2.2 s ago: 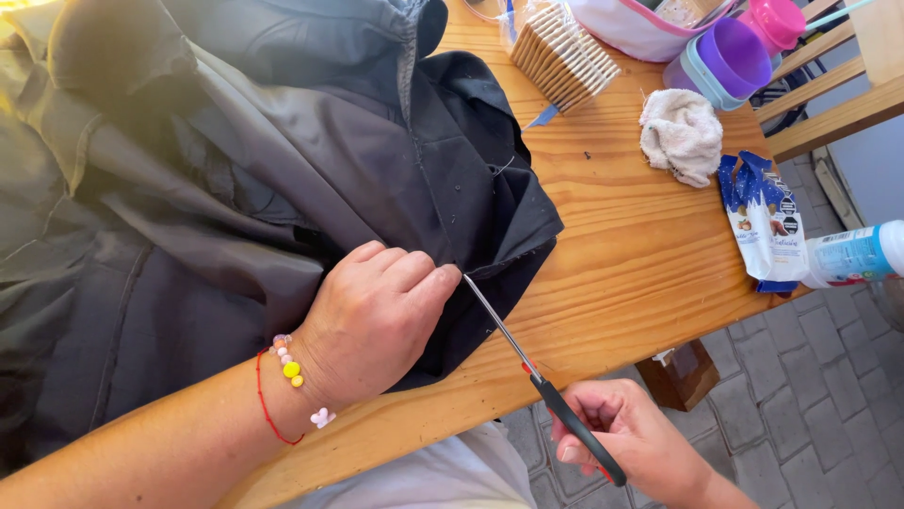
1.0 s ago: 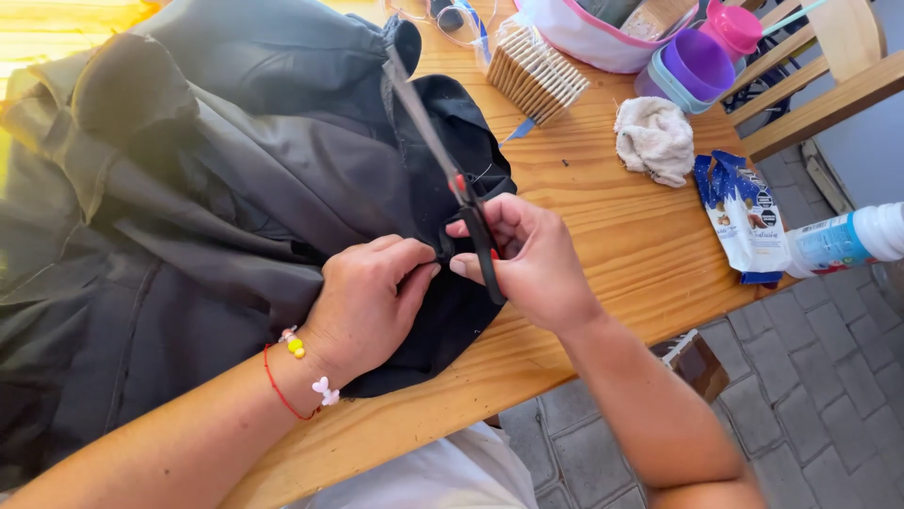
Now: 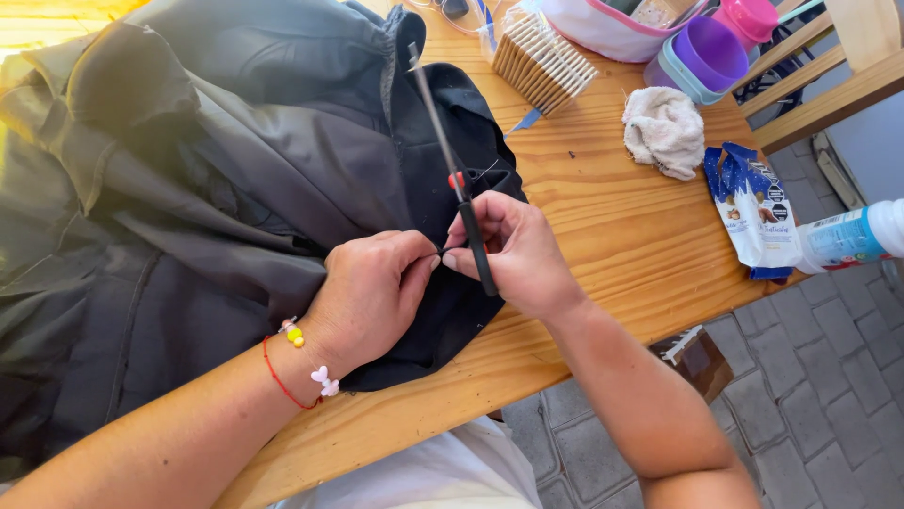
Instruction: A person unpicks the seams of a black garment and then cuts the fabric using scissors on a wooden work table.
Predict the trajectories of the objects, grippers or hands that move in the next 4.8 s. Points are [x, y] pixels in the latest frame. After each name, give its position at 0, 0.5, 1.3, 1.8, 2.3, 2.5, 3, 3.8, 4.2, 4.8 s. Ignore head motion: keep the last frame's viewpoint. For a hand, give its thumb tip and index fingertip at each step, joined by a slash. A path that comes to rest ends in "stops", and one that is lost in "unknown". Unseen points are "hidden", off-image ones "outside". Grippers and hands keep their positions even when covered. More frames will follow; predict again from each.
scissors with black and red handles: [458, 182] [478, 186] [520, 350] [521, 343] [620, 232] [502, 178] [488, 182] [548, 312] [534, 353] [528, 341]
black garment with grey lining: [247, 204] [249, 208] [255, 211] [256, 210] [261, 207] [261, 205] [267, 211] [274, 200] [284, 193] [280, 196]
left hand: [427, 255]/[433, 266] [425, 250]/[438, 248] [434, 254]/[441, 254] [437, 258]/[437, 266] [433, 256]/[441, 261] [437, 257]/[442, 259] [447, 250]/[448, 259] [450, 250]/[456, 255] stops
right hand: [441, 261]/[451, 231] [459, 266]/[468, 238] [554, 434]/[550, 427] [551, 427]/[551, 422] [562, 343]/[563, 286] [474, 267]/[491, 222] [471, 258]/[482, 237] [580, 410]/[563, 395] [568, 446]/[564, 437] [556, 421]/[560, 421]

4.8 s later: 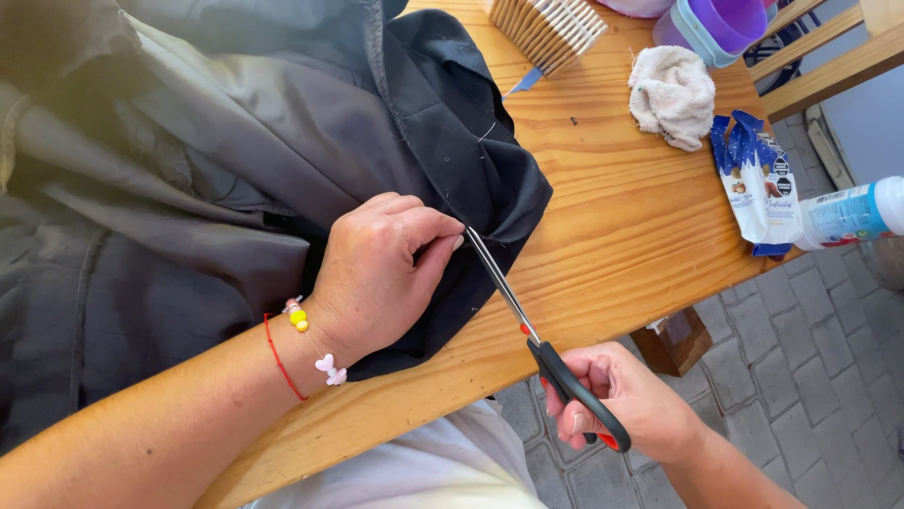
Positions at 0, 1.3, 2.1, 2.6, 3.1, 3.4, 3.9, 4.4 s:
scissors with black and red handles: [528, 331] [504, 136] [508, 160] [522, 152] [553, 326] [543, 342] [538, 333] [539, 331]
right hand: [558, 419]/[559, 413] [485, 229]/[495, 207] [481, 245]/[491, 223] [491, 240]/[506, 229] [606, 427]/[570, 409] [587, 438]/[568, 425] [584, 421]/[569, 416] [580, 418]/[571, 416]

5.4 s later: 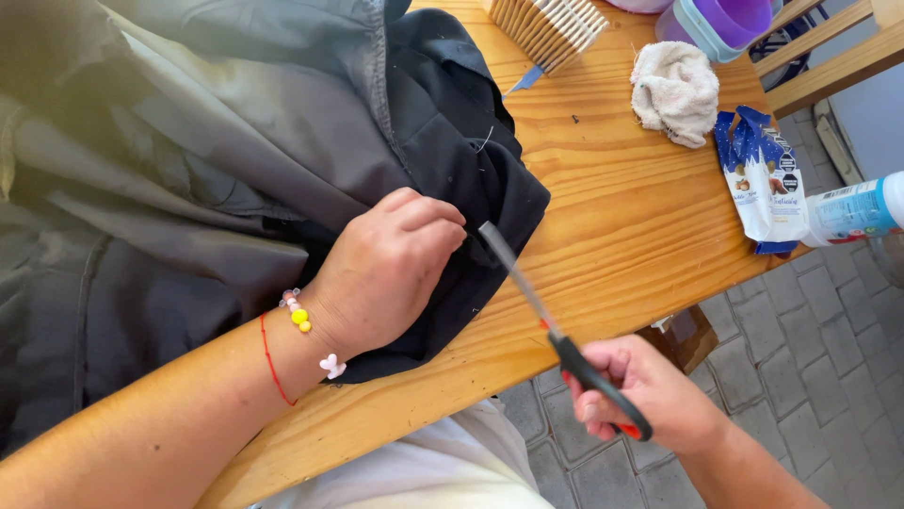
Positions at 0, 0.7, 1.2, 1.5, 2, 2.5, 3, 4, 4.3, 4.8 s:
scissors with black and red handles: [548, 325] [520, 143] [527, 149] [523, 150] [550, 313] [533, 332] [534, 330] [558, 129] [516, 130] [536, 142]
black garment with grey lining: [253, 174] [262, 168] [259, 170] [258, 171] [257, 174] [260, 174] [263, 172] [271, 167] [260, 172] [261, 170]
left hand: [448, 235]/[455, 246] [446, 229]/[456, 240] [457, 234]/[458, 243] [460, 230]/[460, 243] [448, 225]/[450, 240] [452, 226]/[454, 236] [443, 230]/[454, 239] [457, 225]/[458, 236] [451, 216]/[447, 225] [463, 230]/[462, 232]
right hand: [569, 405]/[582, 406] [483, 237]/[498, 223] [482, 240]/[497, 224] [472, 240]/[488, 220] [617, 411]/[566, 401] [579, 429]/[564, 424] [587, 413]/[568, 424] [490, 242]/[514, 207] [476, 232]/[485, 207] [488, 243]/[498, 217]

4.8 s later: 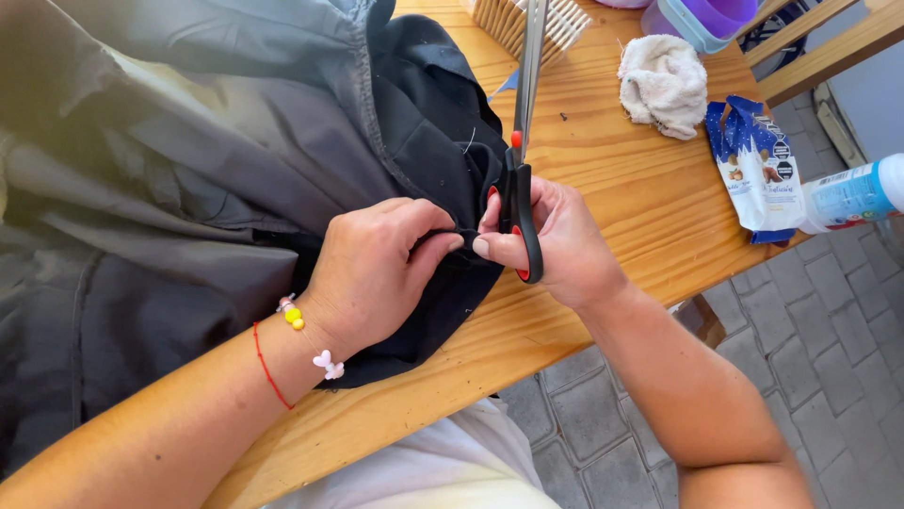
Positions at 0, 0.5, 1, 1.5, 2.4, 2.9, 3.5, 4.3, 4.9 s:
scissors with black and red handles: [518, 141] [526, 158] [529, 329] [524, 325] [536, 320] [493, 148] [527, 141] [529, 324] [522, 323]
left hand: [449, 232]/[448, 234] [440, 230]/[446, 240] [434, 225]/[439, 232] [437, 224]/[443, 232] [429, 232]/[441, 239] [430, 228]/[439, 238] [453, 235]/[447, 239] [433, 222]/[447, 225] [439, 224]/[449, 226]
right hand: [476, 243]/[485, 217] [480, 256]/[497, 234] [597, 420]/[560, 419] [573, 417]/[559, 414] [574, 396]/[580, 408] [454, 243]/[470, 215] [476, 238]/[490, 220] [594, 410]/[549, 413] [571, 410]/[551, 411]

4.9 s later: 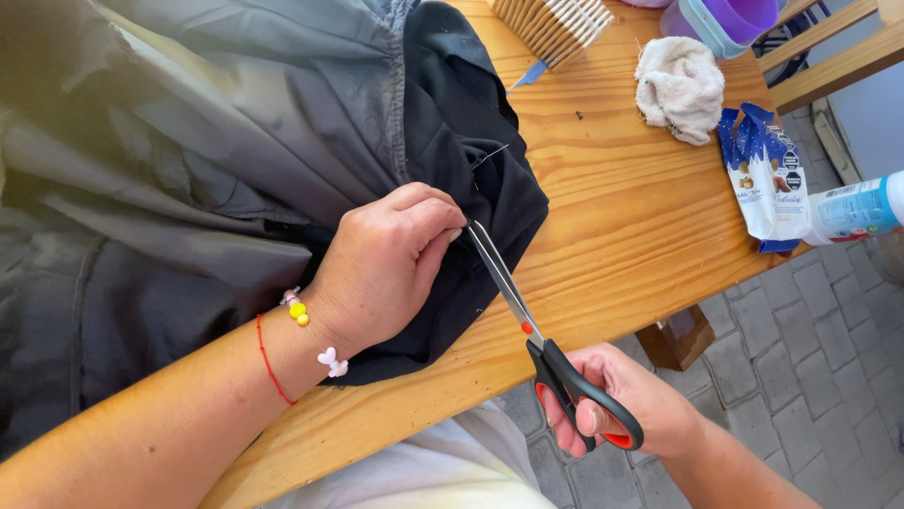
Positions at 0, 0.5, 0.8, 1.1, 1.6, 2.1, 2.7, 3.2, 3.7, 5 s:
scissors with black and red handles: [530, 329] [531, 328] [554, 317] [636, 193] [554, 135] [555, 140] [548, 335] [535, 326] stops
left hand: [452, 226]/[461, 228] [433, 231]/[456, 238] [446, 226]/[458, 232] [454, 230]/[459, 236] [433, 219]/[447, 238] [458, 231]/[469, 243] [449, 220]/[460, 229] stops
right hand: [580, 422]/[555, 419] [574, 411]/[566, 418] [584, 399]/[578, 405] [546, 307]/[555, 266] [496, 232]/[511, 207] [492, 237]/[508, 220] [631, 433]/[578, 428] [601, 419]/[566, 420] [586, 421]/[569, 414] [568, 404]/[576, 408]

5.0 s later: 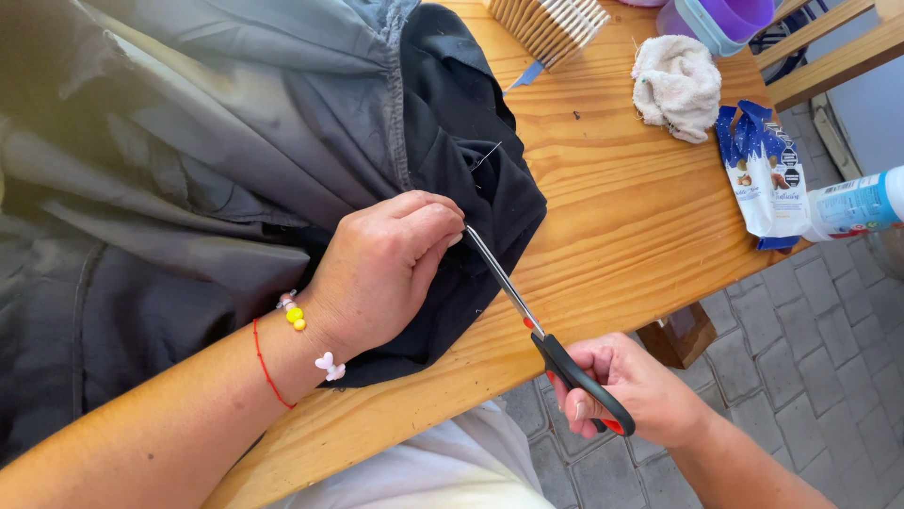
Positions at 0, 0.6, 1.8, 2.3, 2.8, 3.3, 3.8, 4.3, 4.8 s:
scissors with black and red handles: [533, 324] [569, 310] [542, 151] [556, 320] [531, 321] [533, 320] [534, 300] [521, 138] [567, 135]
right hand: [565, 404]/[573, 408] [634, 408]/[572, 406] [487, 240]/[508, 233] [607, 419]/[569, 409] [563, 408]/[552, 404] [560, 414]/[558, 408] [556, 384]/[556, 390] [478, 225]/[497, 209] [500, 228]/[513, 209]

